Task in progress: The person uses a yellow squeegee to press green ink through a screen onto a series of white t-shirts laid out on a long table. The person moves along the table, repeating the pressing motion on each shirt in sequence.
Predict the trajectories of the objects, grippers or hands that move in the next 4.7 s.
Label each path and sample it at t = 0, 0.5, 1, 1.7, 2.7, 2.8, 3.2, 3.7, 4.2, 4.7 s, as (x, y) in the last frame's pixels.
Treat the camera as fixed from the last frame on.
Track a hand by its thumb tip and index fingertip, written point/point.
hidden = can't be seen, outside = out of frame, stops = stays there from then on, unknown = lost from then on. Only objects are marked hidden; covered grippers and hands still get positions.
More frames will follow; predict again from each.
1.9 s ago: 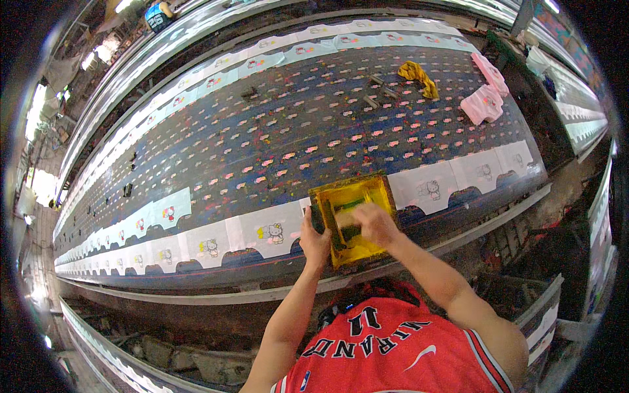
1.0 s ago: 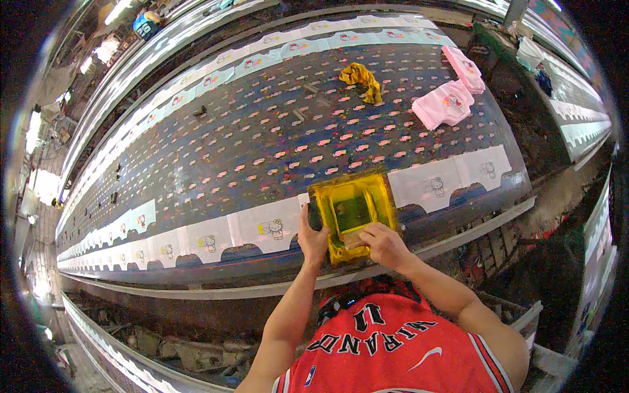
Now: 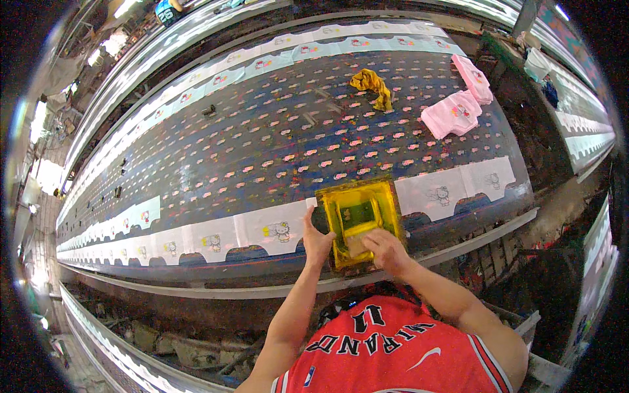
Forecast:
yellow screen printing frame: (360, 223) (359, 225) (410, 208) (430, 205) (432, 205) (438, 201) (481, 188) stops
small wooden squeegee: (362, 243) (359, 240) (415, 226) (442, 227) (442, 225) (448, 222) (494, 203) (494, 203) (497, 211) (485, 176)
left hand: (332, 232)/(311, 206) (332, 232)/(311, 208) (384, 215)/(364, 191) (405, 214)/(387, 191) (408, 215)/(391, 190) (415, 212)/(399, 187) (461, 196)/(448, 174) (465, 198)/(451, 176) stops
right hand: (371, 249)/(364, 239) (368, 243)/(361, 236) (427, 232)/(418, 222) (450, 235)/(445, 224) (449, 235)/(446, 225) (455, 230)/(452, 220) (499, 208)/(495, 201) (499, 211)/(496, 202) (502, 216)/(498, 208) (490, 183)/(487, 177)

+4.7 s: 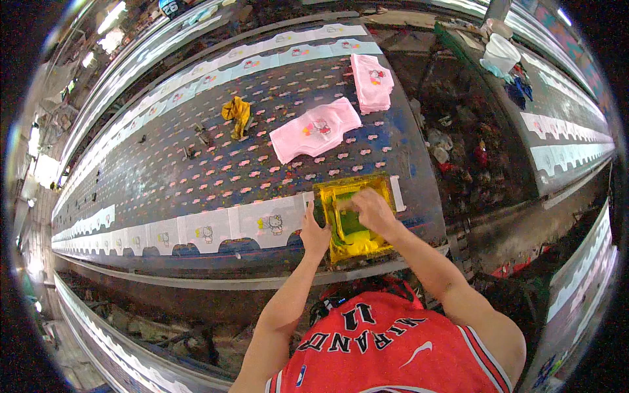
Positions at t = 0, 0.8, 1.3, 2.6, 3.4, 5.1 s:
yellow screen printing frame: (356, 219) (294, 253) (236, 351) outside outside outside
small wooden squeegee: (352, 202) (315, 276) (260, 353) outside (398, 392) outside
left hand: (328, 224)/(308, 199) (274, 276)/(243, 267) (251, 367)/(231, 381) outside (417, 389)/outside outside
right hand: (361, 211)/(354, 204) (333, 279)/(315, 273) (271, 342)/(257, 352) outside (393, 386)/outside outside

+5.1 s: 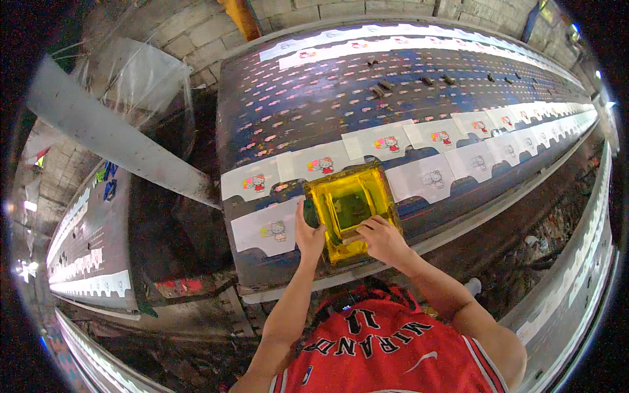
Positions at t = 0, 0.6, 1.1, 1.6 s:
yellow screen printing frame: (352, 212) (362, 207) stops
small wooden squeegee: (357, 233) (368, 224) (356, 194) (371, 224)
left hand: (320, 225)/(298, 200) (332, 219)/(310, 195) stops
right hand: (365, 244)/(357, 234) (379, 238)/(372, 228) (365, 200)/(358, 195) (383, 234)/(376, 226)

